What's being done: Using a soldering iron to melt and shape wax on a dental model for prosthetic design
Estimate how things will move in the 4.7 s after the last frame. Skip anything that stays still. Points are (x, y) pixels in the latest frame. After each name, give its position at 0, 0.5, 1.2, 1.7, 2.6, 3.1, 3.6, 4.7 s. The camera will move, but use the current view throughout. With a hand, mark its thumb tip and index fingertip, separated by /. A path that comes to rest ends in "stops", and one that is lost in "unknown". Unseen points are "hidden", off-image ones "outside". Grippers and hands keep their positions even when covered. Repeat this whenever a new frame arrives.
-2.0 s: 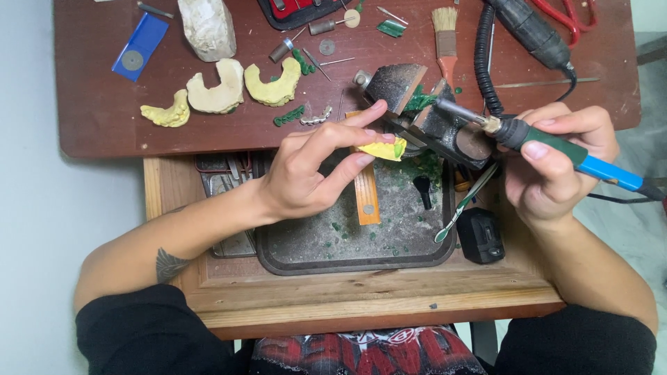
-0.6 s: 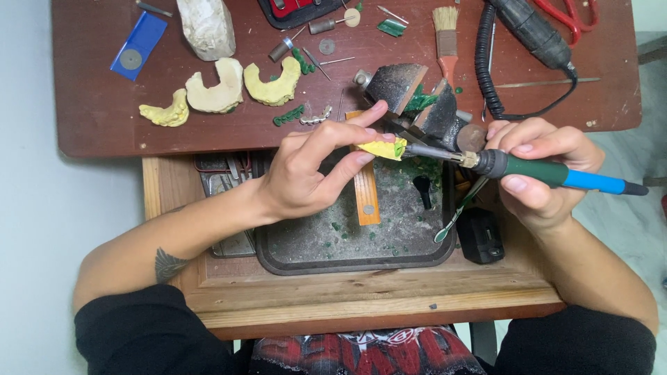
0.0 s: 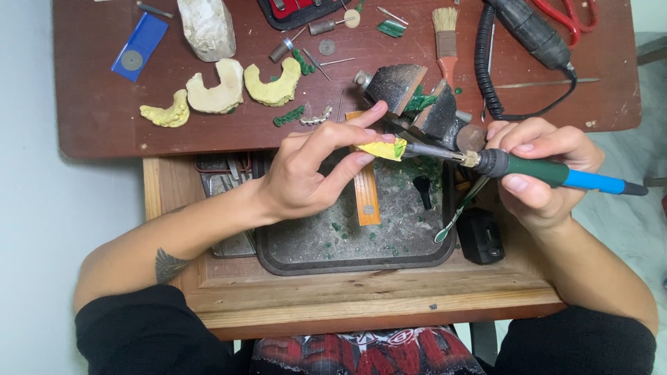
soldering iron with green and blue handle: (526, 170) (525, 167) (527, 168) (527, 168) (544, 143) (544, 143) (528, 169) (524, 169)
right hand: (506, 178)/(525, 155) (505, 176)/(524, 154) (507, 178)/(526, 154) (506, 176)/(526, 153) (531, 149)/(549, 132) (533, 146)/(550, 131) (508, 177)/(528, 154) (503, 178)/(524, 155)

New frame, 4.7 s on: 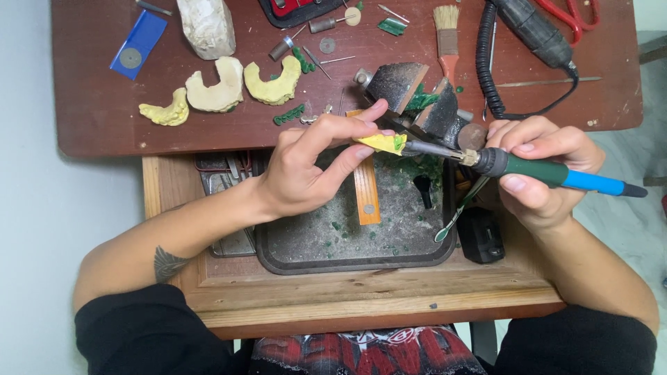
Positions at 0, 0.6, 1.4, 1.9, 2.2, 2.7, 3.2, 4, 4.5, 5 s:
yellow dental model with green wax: (385, 143) (385, 143) (385, 143) (385, 143) (382, 143) (374, 136) (360, 138) (353, 146) (365, 144) (364, 141)
soldering iron with green and blue handle: (526, 169) (526, 167) (526, 167) (526, 166) (541, 153) (548, 142) (544, 143) (544, 142) (544, 142) (550, 147)
left hand: (366, 149)/(372, 132) (366, 149)/(372, 132) (367, 148)/(373, 131) (367, 148)/(373, 131) (364, 148)/(372, 129) (358, 139)/(366, 111) (380, 163)/(367, 87) (363, 168)/(358, 103) (373, 161)/(371, 98) (380, 159)/(371, 109)
right hand: (504, 178)/(525, 155) (505, 176)/(524, 153) (504, 176)/(525, 153) (505, 176)/(526, 153) (532, 162)/(548, 137) (538, 145)/(554, 130) (531, 146)/(549, 131) (530, 145)/(550, 130) (531, 146)/(547, 129) (539, 151)/(555, 133)

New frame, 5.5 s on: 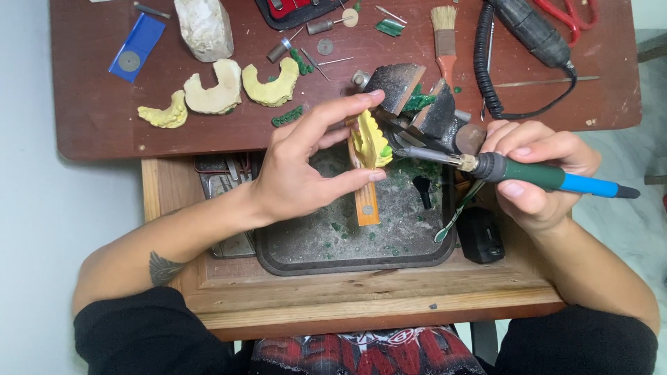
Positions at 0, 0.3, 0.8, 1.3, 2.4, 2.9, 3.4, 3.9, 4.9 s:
yellow dental model with green wax: (371, 141) (372, 141) (371, 141) (372, 141) (373, 142) (371, 143) (373, 141) (373, 141) (381, 151)
soldering iron with green and blue handle: (520, 173) (515, 174) (514, 172) (514, 173) (514, 173) (515, 171) (552, 144) (557, 134) (543, 144)
left hand: (380, 179)/(368, 102) (380, 181)/(369, 104) (381, 179)/(368, 102) (381, 181)/(369, 103) (381, 182)/(368, 106) (381, 182)/(367, 103) (380, 182)/(358, 90) (372, 168)/(374, 105) (387, 179)/(384, 126)
right hand: (503, 183)/(519, 158) (495, 185)/(511, 160) (492, 185)/(512, 160) (491, 186)/(508, 161) (493, 187)/(510, 160) (493, 183)/(513, 158) (552, 149)/(558, 124) (546, 140)/(565, 119) (529, 149)/(550, 134)

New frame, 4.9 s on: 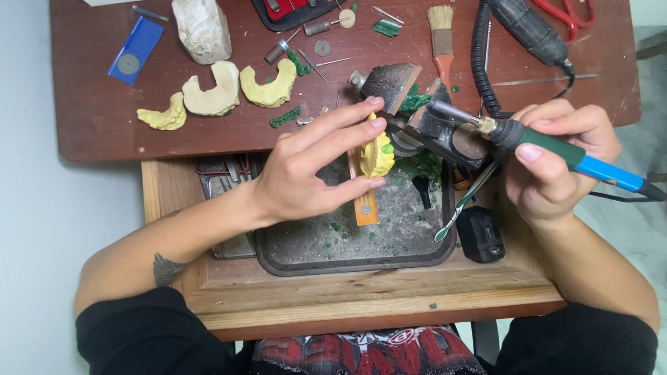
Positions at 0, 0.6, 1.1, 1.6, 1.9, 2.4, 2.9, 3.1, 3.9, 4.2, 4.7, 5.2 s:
soldering iron with green and blue handle: (539, 143) (539, 143) (541, 145) (520, 171) (514, 174) stops
right hand: (526, 148)/(546, 132) (526, 147)/(545, 131) (527, 147)/(546, 131) (502, 179)/(519, 158) (495, 182)/(515, 162) stops

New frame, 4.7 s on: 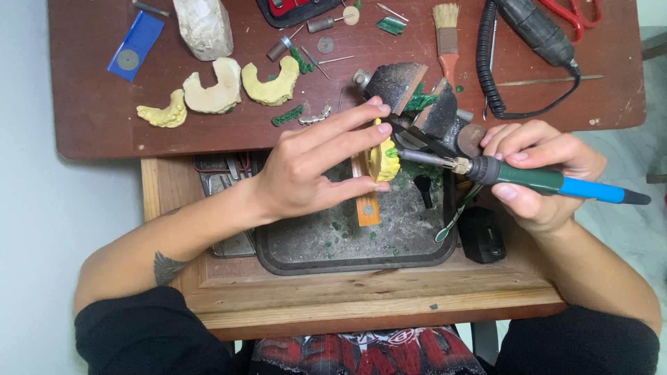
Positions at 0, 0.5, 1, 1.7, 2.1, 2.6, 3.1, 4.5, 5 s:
yellow dental model with green wax: (384, 155) (383, 155) (383, 155) (379, 151) (381, 153) (385, 148) (406, 232) (389, 161) (386, 160)
soldering iron with green and blue handle: (518, 177) (519, 177) (530, 169) (550, 150) (559, 132) (558, 139) (554, 120) (547, 144) (542, 145)
left hand: (388, 188)/(386, 131) (387, 187)/(386, 132) (387, 185)/(385, 132) (380, 175)/(385, 136) (385, 182)/(385, 134) (391, 175)/(390, 120) (406, 256)/(424, 218) (398, 190)/(392, 138) (391, 189)/(387, 137)
right hand: (497, 185)/(520, 164) (500, 185)/(521, 164) (514, 178)/(532, 153) (540, 162)/(550, 132) (551, 144)/(558, 115) (549, 141)/(559, 122) (557, 123)/(553, 107) (531, 145)/(549, 127) (528, 147)/(546, 131)

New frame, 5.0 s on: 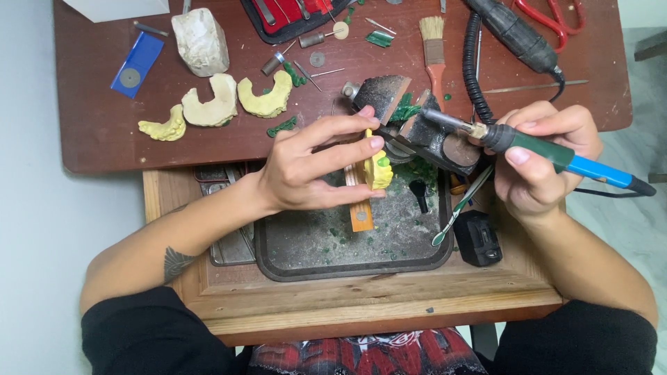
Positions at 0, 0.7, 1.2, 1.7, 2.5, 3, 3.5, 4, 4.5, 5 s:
soldering iron with green and blue handle: (529, 147) (532, 145) (535, 152) (511, 172) (510, 172) (511, 171) (510, 172) (512, 172) (516, 170) (531, 148)
right hand: (516, 149)/(533, 133) (517, 145)/(534, 130) (523, 156)/(539, 137) (496, 180)/(509, 158) (493, 181)/(508, 158) (498, 181)/(510, 157) (492, 181)/(506, 158) (494, 181)/(509, 158) (502, 179)/(515, 154) (519, 152)/(537, 134)

